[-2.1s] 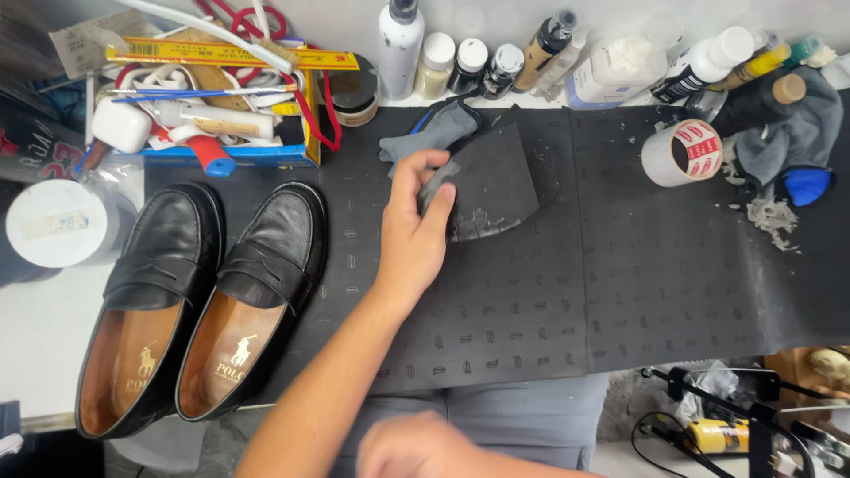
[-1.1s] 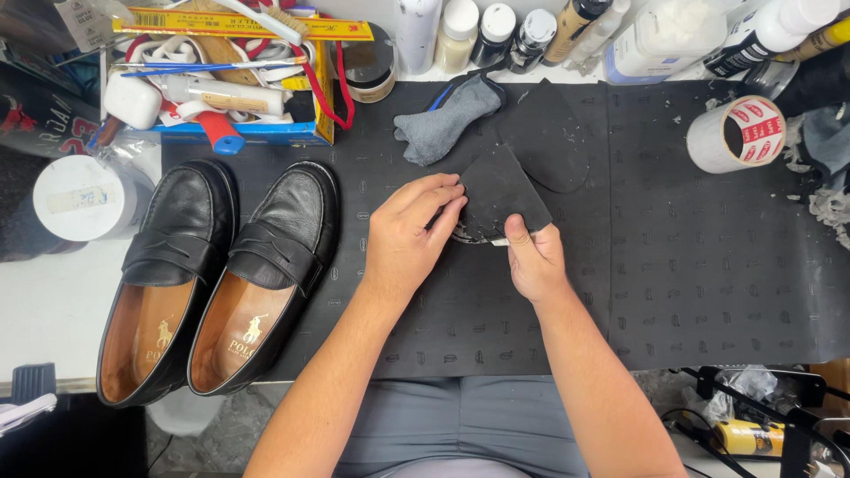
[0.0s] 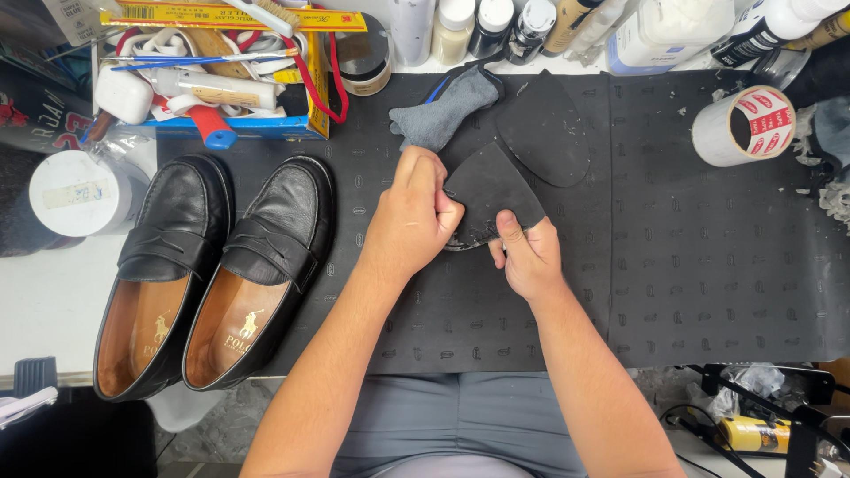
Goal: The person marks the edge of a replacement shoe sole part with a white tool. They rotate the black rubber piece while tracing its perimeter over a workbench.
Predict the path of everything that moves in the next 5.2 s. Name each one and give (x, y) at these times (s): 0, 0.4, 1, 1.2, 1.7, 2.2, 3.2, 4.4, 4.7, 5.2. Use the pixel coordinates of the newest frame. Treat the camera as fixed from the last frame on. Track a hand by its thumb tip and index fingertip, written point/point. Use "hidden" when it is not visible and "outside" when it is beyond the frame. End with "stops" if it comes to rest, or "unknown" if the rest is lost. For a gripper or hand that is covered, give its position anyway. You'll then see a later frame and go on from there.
black rubber half-sole with glue residue: (489, 197) (494, 192) (484, 198) (485, 198) (485, 202) (512, 186) (468, 207) (468, 189) stops
small white-handled tool: (505, 242) (508, 242) hidden hidden hidden (520, 240) hidden (477, 214) (465, 217) (462, 212)
left hand: (442, 194)/(436, 182) (430, 188)/(429, 171) (444, 198)/(437, 191) (445, 193)/(441, 184) (407, 169)/(400, 170) (463, 206)/(461, 176) (451, 201)/(451, 183) (431, 173)/(432, 199) (431, 173)/(434, 205) (435, 173)/(429, 208)
right hand: (507, 212)/(487, 199) (515, 203)/(495, 214) (501, 214)/(481, 216) (500, 216)/(481, 220) (506, 212)/(491, 222) (537, 203)/(519, 188) (490, 209)/(502, 195) (460, 213)/(465, 205) (449, 217)/(454, 208) (452, 216)/(448, 196)

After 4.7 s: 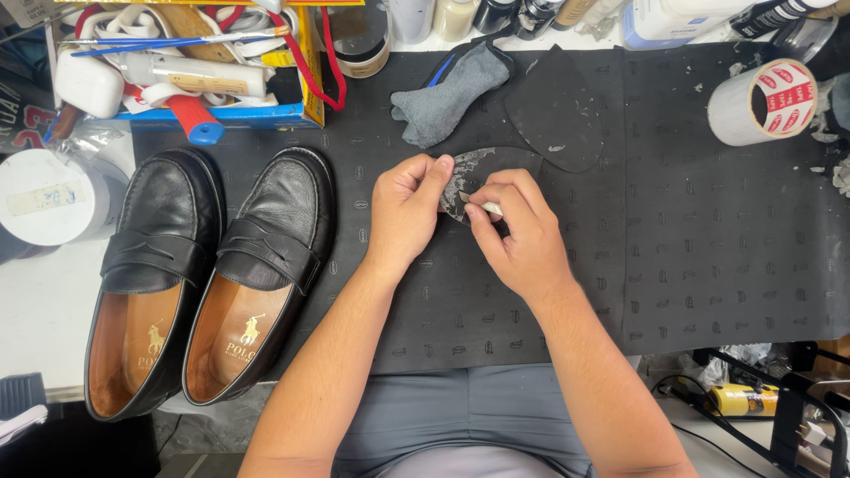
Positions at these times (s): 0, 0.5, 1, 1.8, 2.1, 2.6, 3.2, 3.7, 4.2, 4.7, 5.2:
black rubber half-sole with glue residue: (486, 177) (490, 173) (488, 171) (488, 172) (488, 171) (489, 170) (509, 140) (552, 154) (540, 157) (541, 156) (546, 152)
small white-handled tool: (486, 206) (483, 200) (487, 192) (486, 198) (486, 195) (487, 194) (585, 195) (569, 213) (555, 218) (554, 217) (565, 212)
left hand: (446, 158)/(449, 192) (450, 157)/(443, 195) (452, 158)/(454, 191) (453, 158)/(456, 191) (454, 158)/(458, 188) (453, 158)/(459, 187) (435, 153)/(458, 171) (489, 192)/(486, 175) (488, 205)/(486, 196) (489, 208)/(486, 190) (479, 208)/(471, 201)
right hand: (469, 206)/(475, 197) (472, 205)/(467, 183) (475, 195)/(472, 180) (475, 200)/(472, 185) (476, 197)/(474, 185) (478, 195)/(476, 181) (559, 188)/(578, 171) (529, 192)/(538, 210) (519, 197)/(523, 210) (520, 197)/(531, 225) (532, 187)/(536, 207)

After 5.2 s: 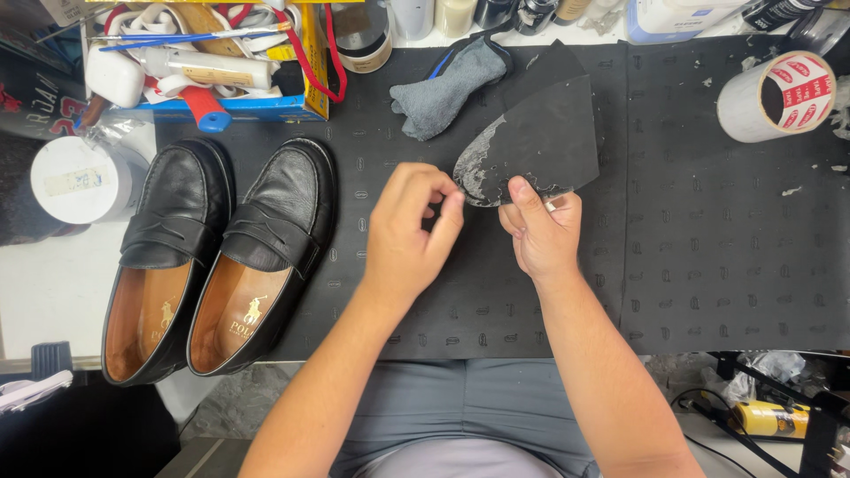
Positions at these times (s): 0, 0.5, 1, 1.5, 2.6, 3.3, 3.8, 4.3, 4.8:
black rubber half-sole with glue residue: (531, 146) (506, 174) (478, 215) (476, 216) (476, 217) (476, 220) stops
small white-handled tool: (550, 206) (570, 209) (485, 217) (483, 214) (490, 211) (491, 212) stops
left hand: (459, 197)/(450, 190) (431, 167)/(439, 164) (455, 199)/(459, 184) (448, 194)/(455, 182) (450, 192)/(459, 182) (453, 197)/(461, 187) stops
right hand: (518, 180)/(522, 200) (575, 183)/(581, 165) (478, 222)/(482, 204) (473, 219)/(478, 207) (477, 213)/(481, 203) (479, 215)/(483, 205) (482, 216)/(477, 193) (482, 217)/(474, 205) (485, 218)/(477, 206)

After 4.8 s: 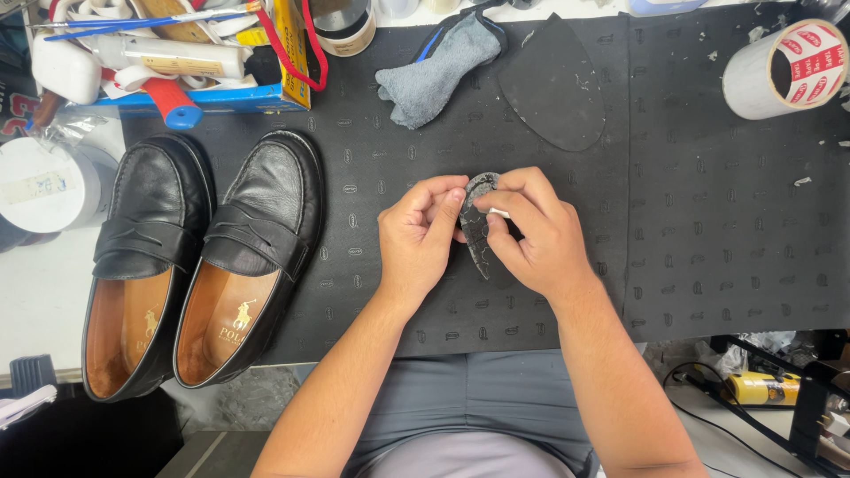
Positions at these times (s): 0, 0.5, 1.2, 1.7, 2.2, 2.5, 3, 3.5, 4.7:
black rubber half-sole with glue residue: (481, 220) (481, 221) (484, 220) (482, 221) (483, 224) (496, 226) (502, 242) (501, 238) (504, 210)
small white-handled tool: (499, 212) (498, 211) (496, 210) (493, 208) (495, 201) (515, 203) (548, 207) hidden (552, 223)
left hand: (461, 192)/(468, 180) (461, 193)/(468, 181) (463, 193)/(467, 181) (463, 193)/(470, 181) (467, 196)/(473, 184) (462, 191)/(470, 178) (470, 195)/(475, 180) (480, 204)/(467, 171) (501, 212)/(505, 200)
right hand: (492, 213)/(483, 201) (490, 215)/(484, 205) (491, 213)/(485, 201) (491, 210)/(482, 198) (491, 204)/(483, 190) (523, 194)/(535, 167) (512, 203)/(509, 201) (515, 196)/(508, 198) (505, 224)/(506, 205)

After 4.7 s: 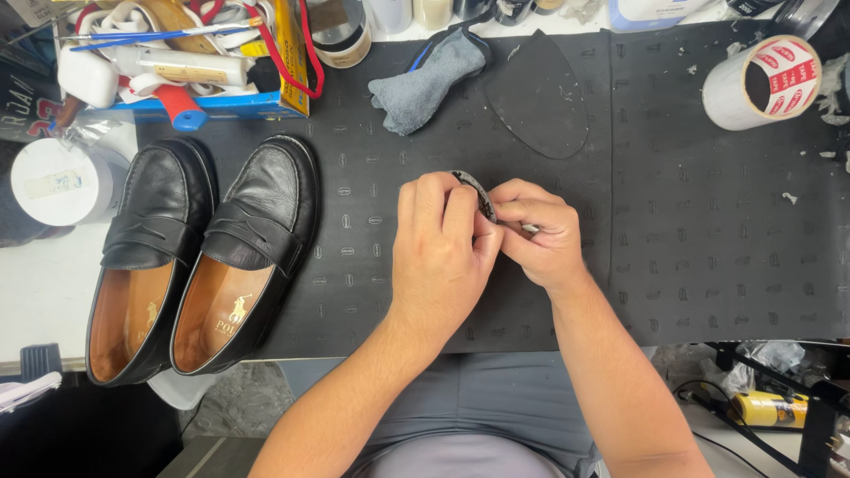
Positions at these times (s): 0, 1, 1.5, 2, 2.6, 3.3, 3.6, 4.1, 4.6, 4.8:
black rubber half-sole with glue residue: (481, 212) (473, 210) (470, 213) (473, 230) (472, 193) (456, 215) (455, 216) (458, 217) (465, 229) (483, 199)
small white-handled tool: (530, 227) (531, 222) (534, 225) (537, 227) (496, 212) (480, 202) (472, 198) (495, 202) (516, 207) hidden
left hand: (475, 213)/(476, 200) (474, 211)/(466, 201) (471, 221)/(465, 219) (471, 229)/(452, 194) (435, 198)/(440, 175) (438, 186)/(439, 175) (439, 187)/(440, 176) (439, 187)/(440, 178) (436, 182)/(433, 163) (435, 196)/(426, 167)
right hand: (486, 228)/(485, 209) (491, 223)/(488, 209) (478, 234)/(480, 220) (494, 212)/(489, 200) (482, 215)/(488, 192) (461, 206)/(462, 197) (465, 204)/(454, 185) (466, 195)/(458, 183) (487, 213)/(485, 193) (515, 196)/(513, 187)

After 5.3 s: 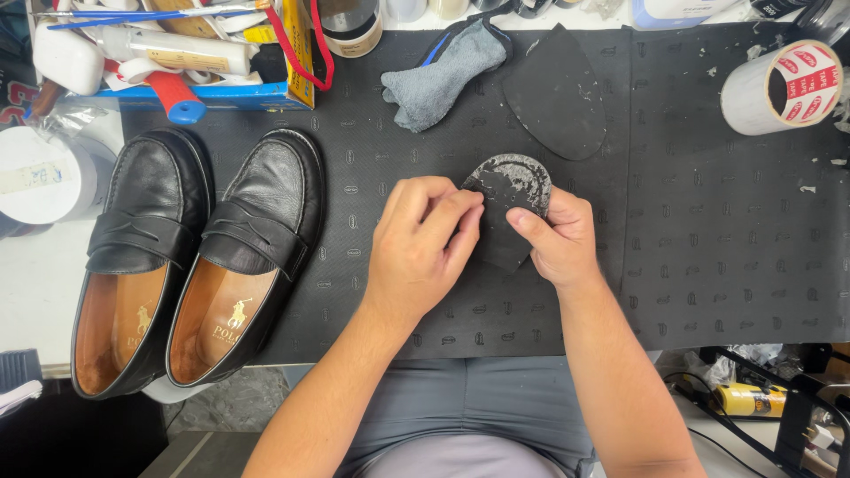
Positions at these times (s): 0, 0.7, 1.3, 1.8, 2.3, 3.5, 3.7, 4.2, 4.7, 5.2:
black rubber half-sole with glue residue: (505, 208) (505, 214) (502, 220) (504, 217) (501, 221) (500, 212) (503, 210) (503, 215) (486, 208) (479, 206)
small white-handled tool: hidden hidden hidden hidden hidden hidden hidden hidden (548, 217) (515, 228)
left hand: (476, 210)/(476, 198) (481, 213)/(475, 211) (474, 234)/(471, 215) (456, 213)/(451, 201) (467, 229)/(466, 223) (476, 220)/(471, 219) (476, 217)/(474, 209) (471, 213)/(468, 197) (456, 203)/(461, 168) (450, 207)/(453, 191)
right hand: (516, 213)/(507, 192) (504, 218)/(496, 210) (500, 229)/(496, 232) (518, 215)/(504, 203) (507, 220)/(497, 208) (504, 216)/(493, 200) (503, 216)/(492, 204) (504, 218)/(494, 210) (552, 186)/(558, 160) (500, 230)/(513, 206)

